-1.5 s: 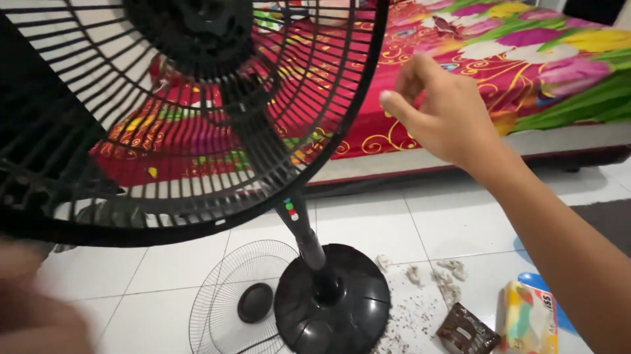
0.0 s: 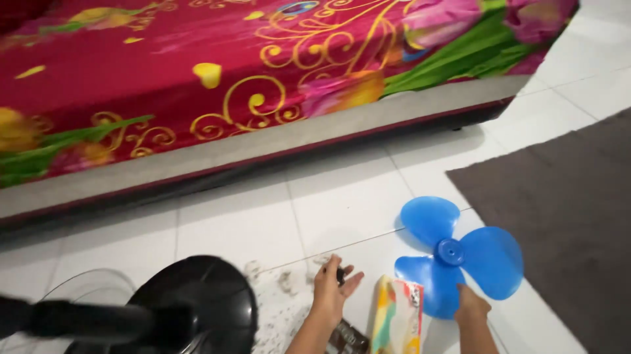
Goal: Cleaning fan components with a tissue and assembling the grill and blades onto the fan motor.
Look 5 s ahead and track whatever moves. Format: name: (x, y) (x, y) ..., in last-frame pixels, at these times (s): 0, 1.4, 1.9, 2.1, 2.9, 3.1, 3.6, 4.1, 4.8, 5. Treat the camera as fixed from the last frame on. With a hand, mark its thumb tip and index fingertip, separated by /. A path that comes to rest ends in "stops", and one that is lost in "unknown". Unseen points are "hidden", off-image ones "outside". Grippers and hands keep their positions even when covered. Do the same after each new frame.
blue three-blade fan propeller: (450, 253) (263, 70) hidden hidden hidden hidden hidden hidden hidden hidden
black blade locking knob: (339, 275) (179, 243) outside outside hidden hidden hidden hidden hidden hidden
black standing fan with rear grille: (89, 323) (89, 323) (89, 323) (89, 323) (89, 323) outside outside outside outside outside
left hand: (334, 257)/(341, 262) (155, 207)/(187, 210) outside unknown
right hand: (458, 283)/(479, 304) (330, 176)/(333, 178) (153, 236)/(160, 216) outside unknown

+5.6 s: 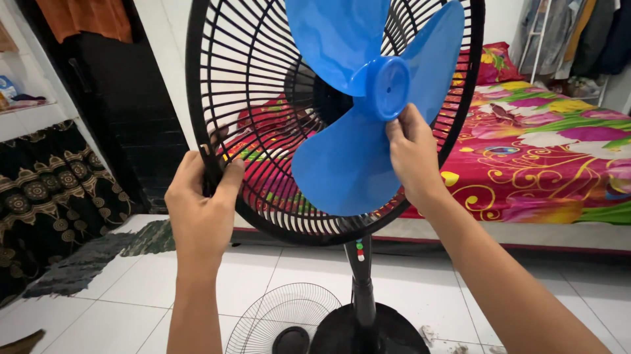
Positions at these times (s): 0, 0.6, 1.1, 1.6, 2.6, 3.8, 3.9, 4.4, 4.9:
blue three-blade fan propeller: (387, 88) (390, 83) (416, 85) (409, 91) (380, 90) (397, 86) (396, 87) (394, 85) (374, 90)
black blade locking knob: (209, 180) (210, 183) (206, 182) (210, 186) (201, 186) (239, 182) (242, 185) (231, 185) (223, 187)
black standing fan with rear grille: (335, 152) (335, 150) (342, 154) (340, 153) (332, 152) (347, 169) (345, 171) (336, 168) (328, 166)
left hand: (239, 162)/(235, 171) (241, 173)/(240, 164) (240, 170)/(237, 164) (245, 168)/(241, 169) (245, 179)/(237, 171) (270, 177)/(266, 147) (274, 182)/(262, 119) (265, 188)/(263, 117) (259, 189)/(264, 140)
right hand: (391, 121)/(380, 113) (389, 112)/(378, 100) (412, 121)/(409, 110) (410, 124)/(403, 122) (385, 125)/(375, 107) (397, 129)/(399, 42) (391, 131)/(394, 47) (373, 122)/(396, 58) (344, 118)/(378, 61)

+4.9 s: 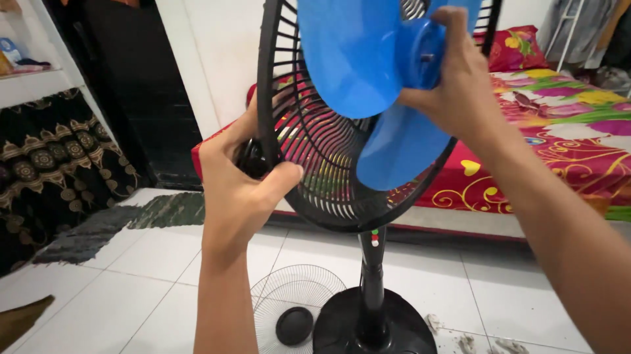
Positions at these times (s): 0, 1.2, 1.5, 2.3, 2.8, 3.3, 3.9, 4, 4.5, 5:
black blade locking knob: (250, 158) (436, 206) (489, 209) (494, 276) (488, 315) (493, 317) (494, 313) (493, 311) (496, 316) (495, 301)
left hand: (291, 162)/(301, 104) (429, 188)/(434, 138) (459, 193)/(482, 172) (448, 196)/(477, 169) (475, 216)/(489, 196) (559, 260)/(544, 218) (565, 264)/(550, 220) (561, 262)/(542, 218) (554, 273)/(548, 226) (511, 234)/(503, 194)
right hand: (382, 89)/(433, 19) (445, 221)/(444, 162) (500, 224)/(495, 193) (503, 279)/(484, 251) (472, 278)/(457, 270) (474, 278)/(476, 294) (479, 278)/(469, 285) (479, 275)/(471, 286) (478, 277)/(472, 285) (483, 274)/(460, 255)

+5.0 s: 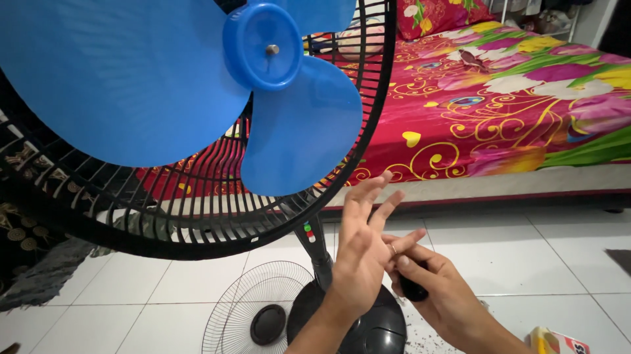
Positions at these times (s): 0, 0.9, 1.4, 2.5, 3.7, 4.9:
black blade locking knob: (413, 284) (414, 296) (405, 285) (390, 211) (300, 49) (280, 51)
left hand: (373, 233)/(382, 184) (376, 244)/(391, 196) (429, 279)/(436, 241) (273, 201)/(275, 197) (247, 175)/(225, 153) (246, 173)/(238, 137)
right hand: (399, 259)/(380, 242) (397, 268)/(392, 266) (384, 272)/(371, 261) (378, 210)/(378, 185) (284, 77)/(302, 29) (267, 23)/(320, 76)

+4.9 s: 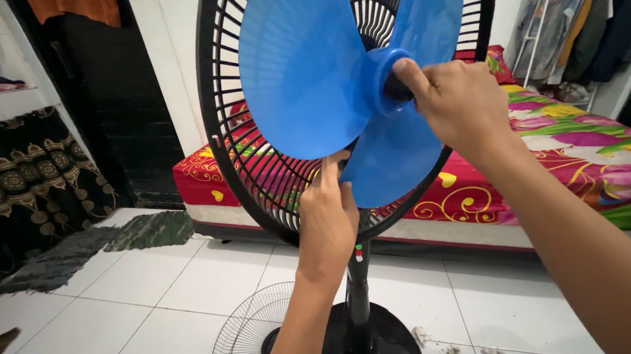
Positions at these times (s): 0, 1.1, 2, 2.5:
right hand: (398, 63)/(426, 110) (401, 99)/(407, 75) (395, 66)/(414, 69) (399, 74)/(422, 97)

